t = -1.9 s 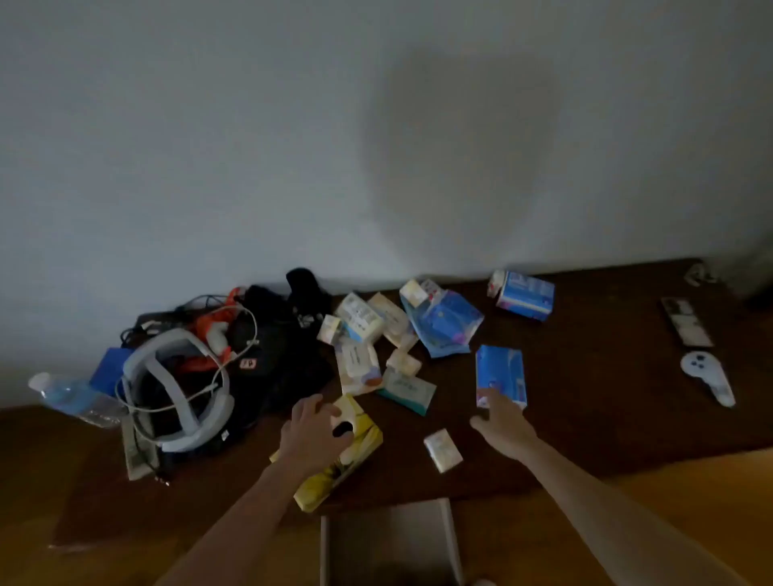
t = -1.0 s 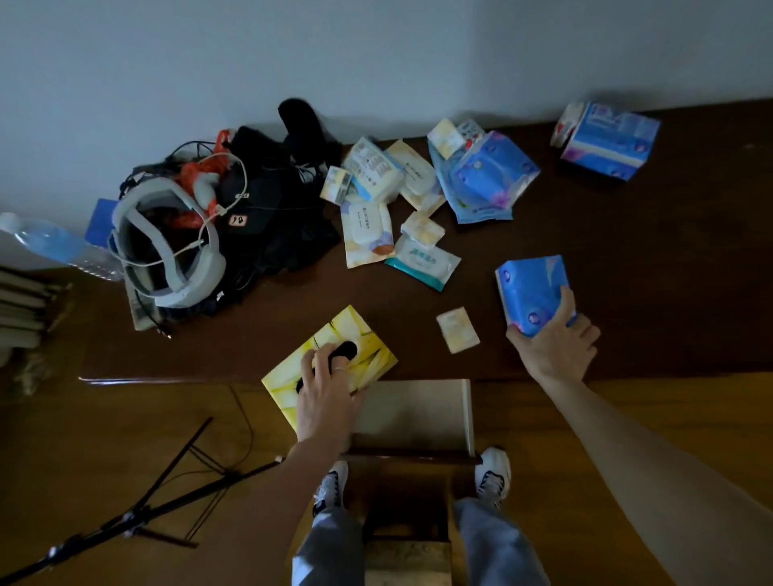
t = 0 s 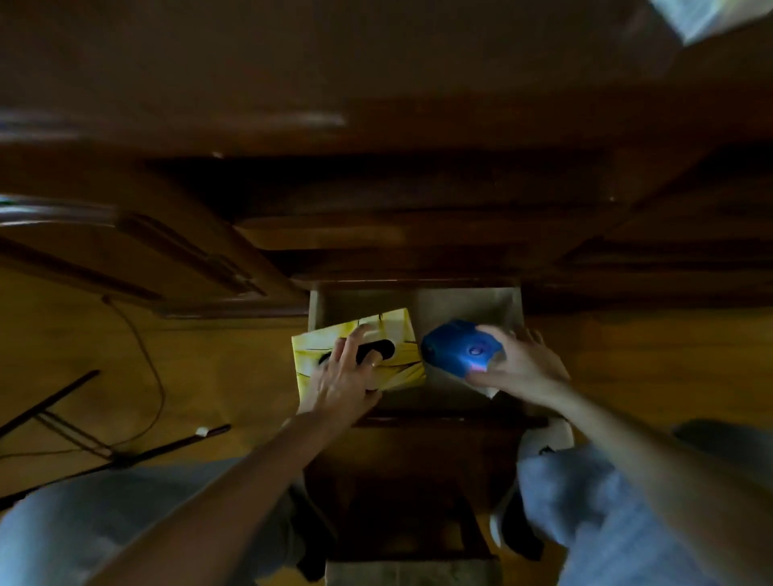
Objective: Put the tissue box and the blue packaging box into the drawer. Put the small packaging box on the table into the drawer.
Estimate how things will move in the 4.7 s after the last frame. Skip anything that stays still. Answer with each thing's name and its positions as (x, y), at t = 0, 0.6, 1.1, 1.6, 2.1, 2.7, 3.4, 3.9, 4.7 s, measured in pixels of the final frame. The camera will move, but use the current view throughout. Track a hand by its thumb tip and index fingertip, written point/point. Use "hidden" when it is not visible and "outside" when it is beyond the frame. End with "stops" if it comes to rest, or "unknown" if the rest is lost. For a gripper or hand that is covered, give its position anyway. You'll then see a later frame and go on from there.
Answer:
yellow tissue box: (358, 355) (353, 377) (376, 381) (367, 384) stops
blue tissue pack: (460, 352) (458, 394) (475, 387) (449, 376) (422, 328) (350, 327) (354, 344) stops
small pale yellow tissue packet: (707, 14) (707, 14) (707, 14) (707, 14) (707, 14) (707, 14) (707, 14) (707, 14) outside
left hand: (379, 391)/(377, 350) (379, 406)/(373, 362) (405, 401)/(392, 379) (381, 386)/(369, 380) (365, 383)/(357, 370) (350, 375)/(334, 349) (334, 327)/(332, 291) (415, 27)/outside outside
right hand: (461, 372)/(477, 326) (459, 410)/(463, 348) (483, 404)/(483, 348) (436, 401)/(458, 347) (433, 348)/(437, 298) (376, 315)/(381, 287) (474, 296)/(452, 293) outside outside

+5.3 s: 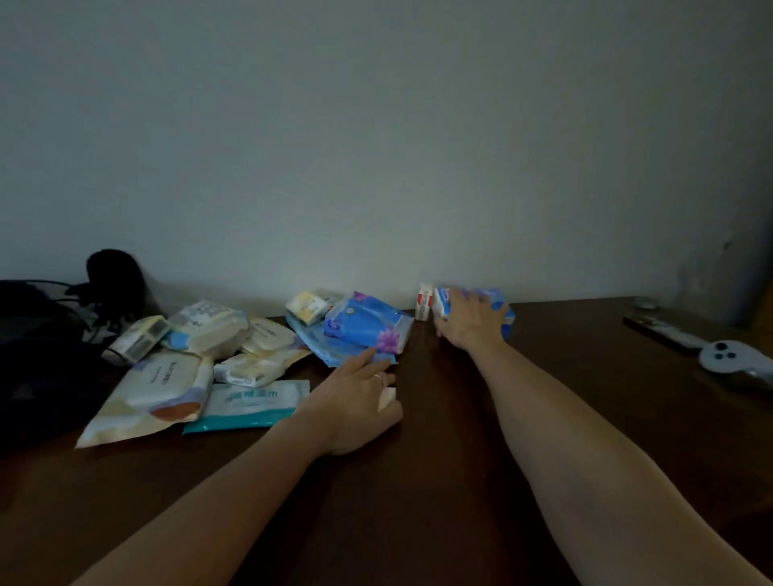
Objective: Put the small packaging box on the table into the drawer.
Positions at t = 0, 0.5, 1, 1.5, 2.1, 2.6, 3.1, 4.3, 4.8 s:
blue tissue pack: (475, 309) (470, 382) (497, 481) outside outside outside outside outside outside
small pale yellow tissue packet: (386, 396) (375, 459) outside hidden outside outside outside outside outside
left hand: (404, 401)/(395, 371) (386, 453)/(369, 431) outside unknown
right hand: (436, 319)/(453, 298) (471, 390)/(459, 360) (423, 540)/(488, 488) unknown

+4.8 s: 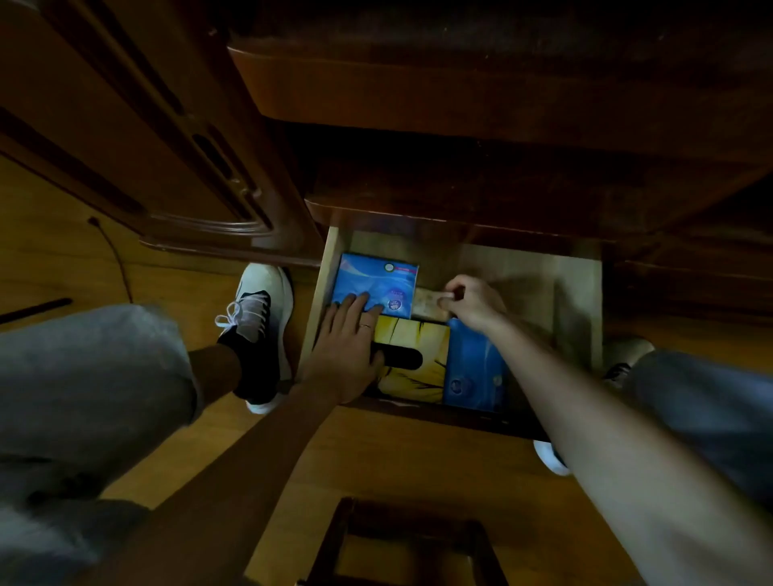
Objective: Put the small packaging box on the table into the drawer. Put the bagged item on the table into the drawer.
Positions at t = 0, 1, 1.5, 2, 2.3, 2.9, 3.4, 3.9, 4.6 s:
left hand: (382, 349)/(377, 303) (386, 345)/(371, 294) (386, 346)/(371, 293) (383, 346)/(371, 296) (383, 346)/(371, 297) (383, 344)/(370, 294) (382, 345)/(369, 296) (383, 344)/(372, 294) (412, 189)/(424, 124)
right hand: (437, 299)/(443, 293) (438, 309)/(436, 292) (442, 304)/(440, 293) (496, 308)/(517, 298) (471, 317)/(478, 337) (433, 309)/(436, 304) (426, 302)/(435, 303) (459, 314)/(476, 334) (542, 191)/(531, 169)

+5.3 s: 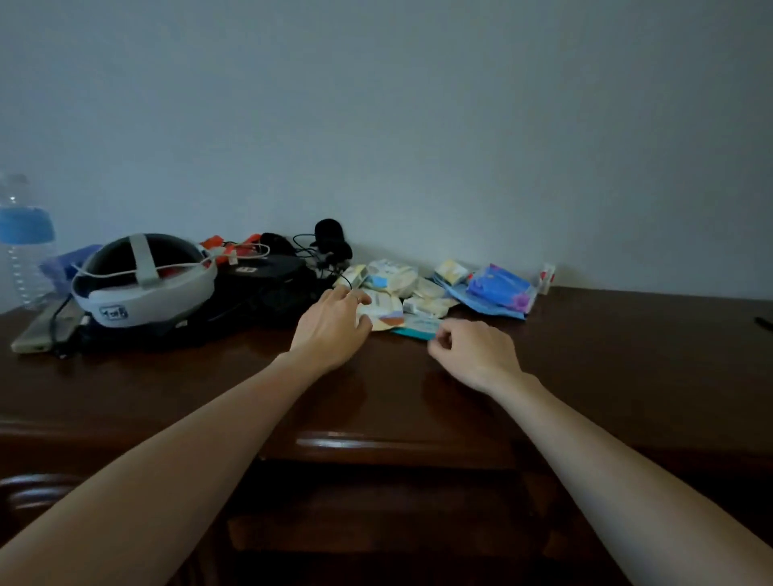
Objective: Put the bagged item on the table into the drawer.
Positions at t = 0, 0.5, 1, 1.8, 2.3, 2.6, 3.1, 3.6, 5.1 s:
small pale yellow tissue packet: (426, 307) (413, 304) (435, 301) outside outside outside hidden hidden hidden
small pale yellow tissue packet: (351, 278) (360, 273) (377, 292) outside outside outside outside outside outside
left hand: (365, 314)/(366, 297) (354, 281)/(349, 283) (382, 296)/(384, 300) outside outside outside outside outside (336, 431)/(343, 409)
right hand: (428, 339)/(436, 345) (409, 300)/(418, 305) (451, 288)/(441, 297) outside outside outside outside outside (447, 433)/(455, 405)

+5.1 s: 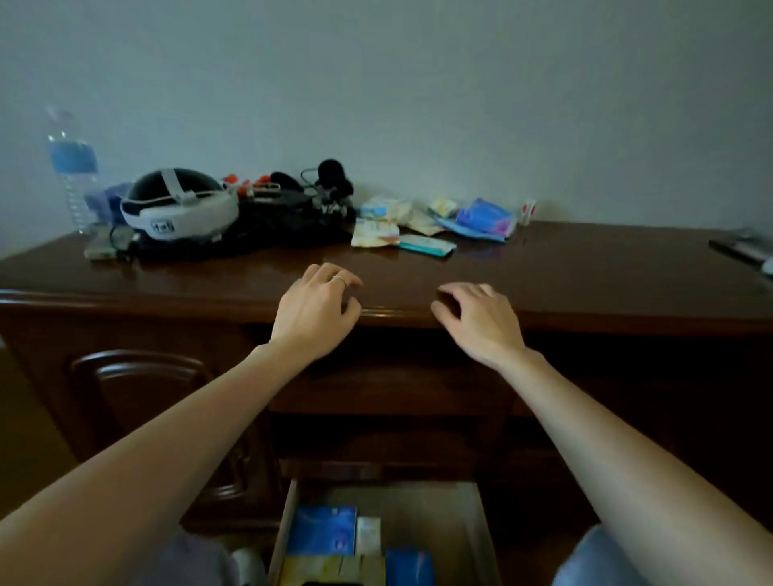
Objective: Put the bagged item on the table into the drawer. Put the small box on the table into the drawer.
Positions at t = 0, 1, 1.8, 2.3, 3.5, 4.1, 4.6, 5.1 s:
cream and lilac wipes pouch: (374, 233) (382, 220) (426, 395) (393, 546) (461, 581) (461, 580) (444, 536) (444, 536)
teal and white wipes pouch: (425, 245) (412, 238) (463, 364) (462, 490) (488, 506) (475, 506) (447, 572) (451, 585)
left hand: (351, 296)/(355, 284) (373, 238)/(372, 244) (443, 440)/(450, 429) (371, 516)/(357, 515) (443, 560)/(442, 526) outside/(441, 561) (390, 577)/(387, 539) outside/(386, 540)
right hand: (434, 301)/(441, 289) (413, 247)/(418, 243) (442, 387)/(441, 368) (465, 503)/(471, 492) (491, 529)/(493, 523) (475, 524)/(479, 497) (448, 582)/(447, 550) (452, 579)/(440, 539)

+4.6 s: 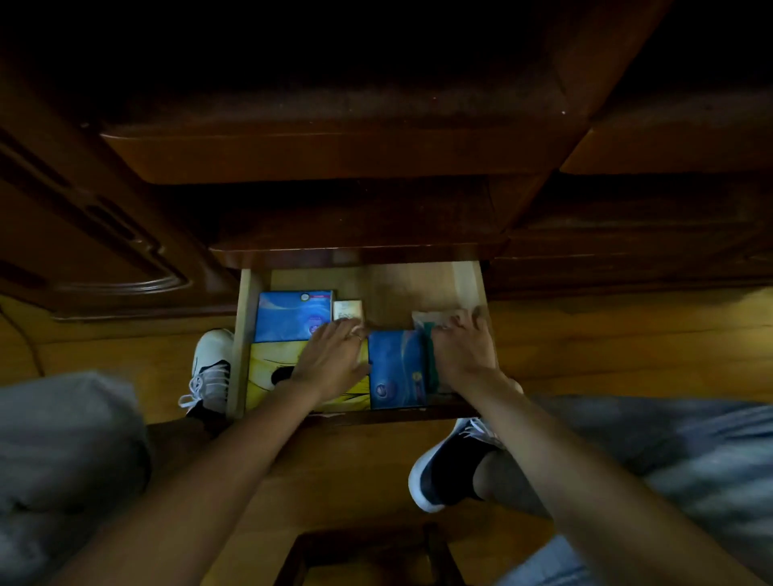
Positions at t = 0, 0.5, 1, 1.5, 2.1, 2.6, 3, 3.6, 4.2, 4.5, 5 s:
teal and white wipes pouch: (437, 356) (441, 364) (449, 376) stops
small pale yellow tissue packet: outside outside outside outside outside outside outside outside hidden (271, 260) (256, 339)
small light blue cartoon packet: hidden hidden hidden hidden hidden outside outside outside hidden (356, 272) (289, 359)
small white and red cartoon packet: outside outside outside outside outside outside outside outside outside (423, 192) (401, 327)
left hand: (373, 361)/(369, 326) (367, 385)/(368, 328) outside outside outside outside outside outside unknown
right hand: (437, 361)/(438, 331) (441, 355)/(430, 319) outside outside outside outside outside outside unknown

